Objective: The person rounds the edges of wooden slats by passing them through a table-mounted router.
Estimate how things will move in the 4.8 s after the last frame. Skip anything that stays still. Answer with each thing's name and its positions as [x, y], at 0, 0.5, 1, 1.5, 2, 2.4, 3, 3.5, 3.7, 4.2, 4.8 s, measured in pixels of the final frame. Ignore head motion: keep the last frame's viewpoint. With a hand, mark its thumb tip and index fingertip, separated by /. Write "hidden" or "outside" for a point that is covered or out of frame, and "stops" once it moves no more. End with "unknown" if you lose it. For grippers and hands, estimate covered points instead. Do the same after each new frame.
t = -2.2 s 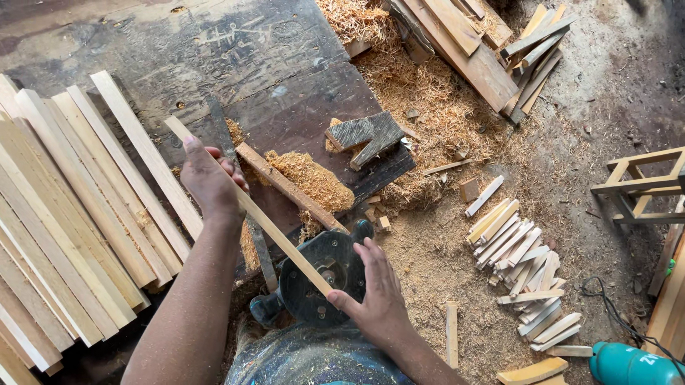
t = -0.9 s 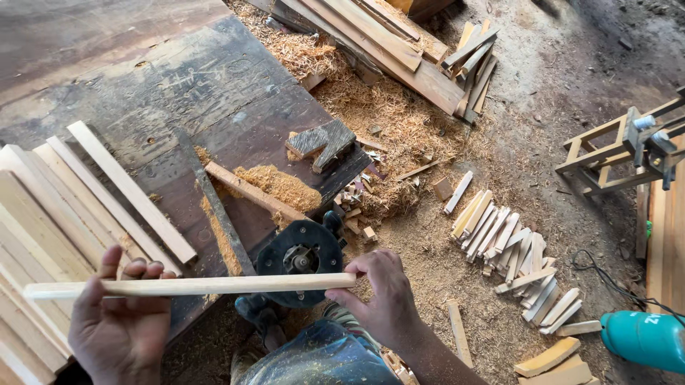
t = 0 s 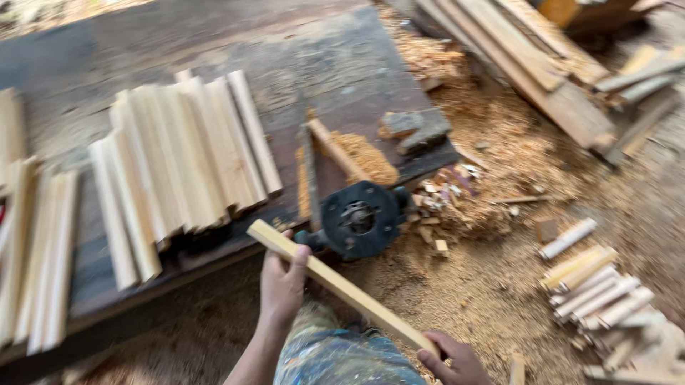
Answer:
long pale wooden slat: [345, 289] [368, 241] [350, 192] [314, 157] [272, 138] [277, 166] [388, 318] [386, 318] [388, 311] [392, 302] [390, 296]
left hand: [304, 248]/[290, 234] [351, 188]/[334, 183] [333, 142]/[327, 144] [284, 121]/[281, 123] [238, 111]/[236, 111] [238, 133]/[247, 133] [385, 281]/[348, 263] [384, 286]/[356, 253] [385, 279]/[358, 249] [389, 269]/[364, 240] [387, 263]/[362, 237]
right hand: [421, 351]/[420, 336] [419, 323]/[411, 333] [403, 261]/[407, 263] [372, 218]/[408, 185] [337, 187]/[372, 152] [382, 247]/[396, 231] [416, 379]/[413, 376] outside outside [433, 379]/outside [432, 373]/outside

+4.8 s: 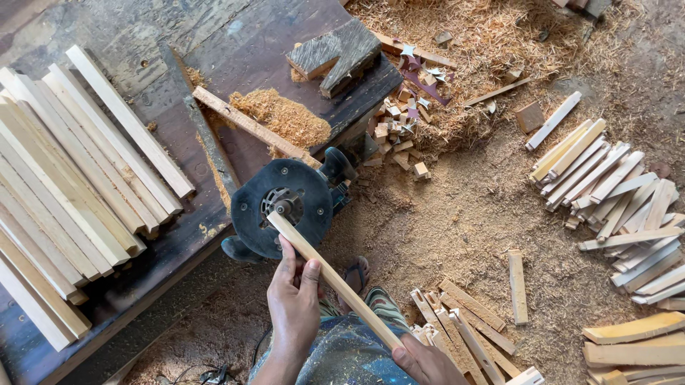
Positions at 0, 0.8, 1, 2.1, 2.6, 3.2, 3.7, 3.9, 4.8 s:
long pale wooden slat: [338, 283] [326, 270] [323, 264] [260, 218] [226, 190] [207, 174] [202, 172] [203, 169] [154, 137]
left hand: [314, 260]/[285, 234] [301, 247]/[271, 223] [298, 240]/[267, 217] [233, 195]/[207, 174] [201, 166]/[181, 149] [169, 130]/[174, 129] [150, 109]/[163, 113] [143, 101]/[158, 105] [98, 77]/[116, 83]
right hand: [400, 343]/[401, 360] [389, 327]/[392, 346] [386, 321]/[389, 342] [321, 272]/[329, 299] [281, 242]/[297, 273] [260, 228]/[277, 261] [271, 244]/[287, 252] [280, 246]/[311, 222] [227, 208]/[261, 166]

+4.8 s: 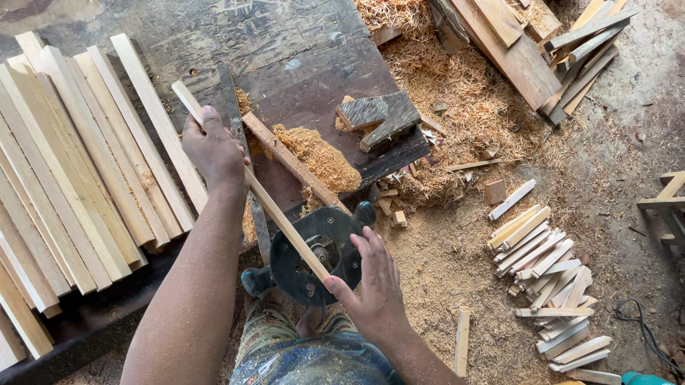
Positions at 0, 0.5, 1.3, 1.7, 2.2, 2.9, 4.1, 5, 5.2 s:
long pale wooden slat: [255, 185] [232, 163] [175, 193] outside [370, 360] outside [382, 365] [380, 358] [378, 355]
left hand: [204, 106]/[215, 112] [179, 87]/[190, 94] [35, 149]/[71, 120] [53, 376]/[83, 321] outside/[247, 356] outside/[369, 372] [381, 344]/[352, 310] [382, 331]/[351, 298] [380, 329]/[349, 296]
right hand: [327, 279]/[358, 236] [312, 257]/[340, 213] [348, 268]/[369, 229] outside [449, 358]/[455, 349] outside outside outside outside

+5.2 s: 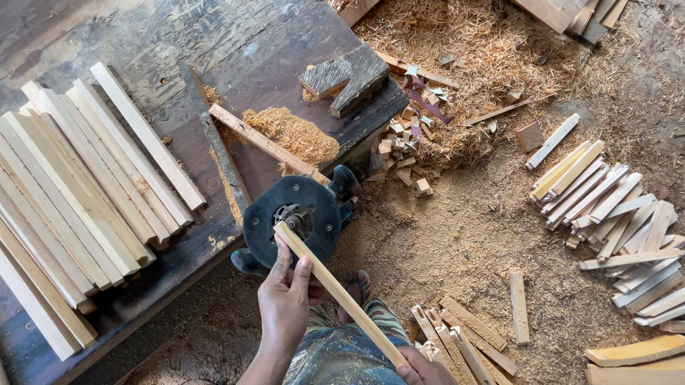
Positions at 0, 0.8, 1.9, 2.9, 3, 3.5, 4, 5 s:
long pale wooden slat: [344, 298] [320, 266] [248, 204] [218, 186] [216, 183] [185, 156] [155, 130] [154, 220]
left hand: [306, 261]/[280, 236] [281, 228]/[263, 209] [211, 168]/[202, 155] [162, 132]/[144, 120] [159, 127]/[142, 116] [134, 106]/[117, 96] [104, 84]/[89, 74] [54, 216]/[75, 189]
right hand: [403, 359]/[395, 351] [383, 327]/[375, 326] [302, 261]/[302, 281] [283, 258]/[303, 250] [288, 259]/[313, 240] [255, 233]/[282, 192] [224, 205]/[248, 163] [299, 238]/[316, 223]

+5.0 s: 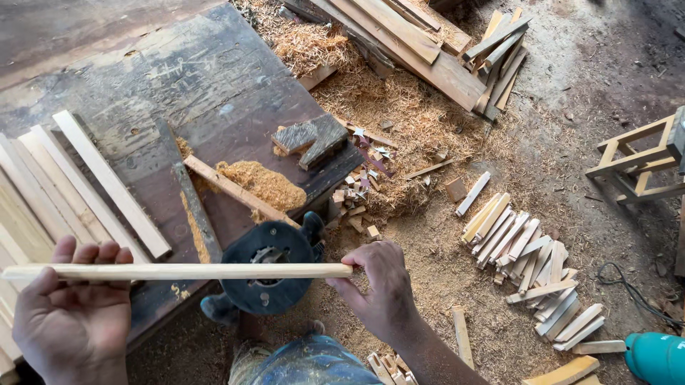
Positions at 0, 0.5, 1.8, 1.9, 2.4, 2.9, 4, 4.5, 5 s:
long pale wooden slat: [178, 272] [262, 347] [319, 362] [324, 362] [343, 339] [339, 317] [235, 241] [206, 223] [161, 250]
left hand: [48, 274]/[69, 241] [138, 363]/[111, 335] [220, 355]/[218, 327] [234, 346]/[231, 326] [298, 304]/[283, 290] [292, 276]/[283, 265] [182, 201]/[187, 194] [130, 179]/[131, 176] [62, 213]/[72, 195]
right hand: [329, 282]/[348, 266] [377, 347]/[392, 332] outside/[408, 370] outside/[404, 379] outside [411, 376]/outside [308, 299]/[321, 323] [292, 290]/[315, 252] [288, 325]/[314, 265]

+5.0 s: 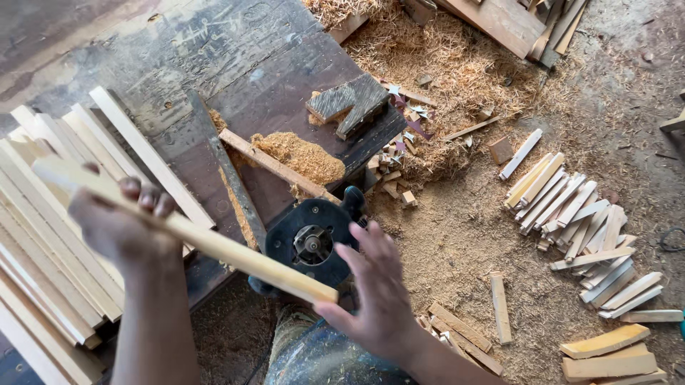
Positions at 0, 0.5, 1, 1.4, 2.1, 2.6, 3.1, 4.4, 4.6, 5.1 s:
long pale wooden slat: [186, 230] [265, 353] [320, 382] [355, 375] [378, 347] [387, 337] [389, 336] [390, 330] [389, 324] [382, 312]
left hand: [91, 194]/[98, 175] [129, 347]/[171, 309] [188, 382]/[147, 361] [253, 380]/[210, 353] [360, 366]/[328, 326] [375, 335]/[325, 314] [387, 326]/[347, 298] [386, 311]/[343, 282] [385, 302]/[342, 277] [373, 290]/[331, 268]
right hand: [317, 305]/[342, 244] [404, 380]/[424, 369] outside/[454, 384] outside/[444, 371] [446, 369]/[441, 368] [445, 372]/[434, 377] [431, 384]/outside [436, 383]/outside [438, 378]/outside [436, 365]/[431, 376]

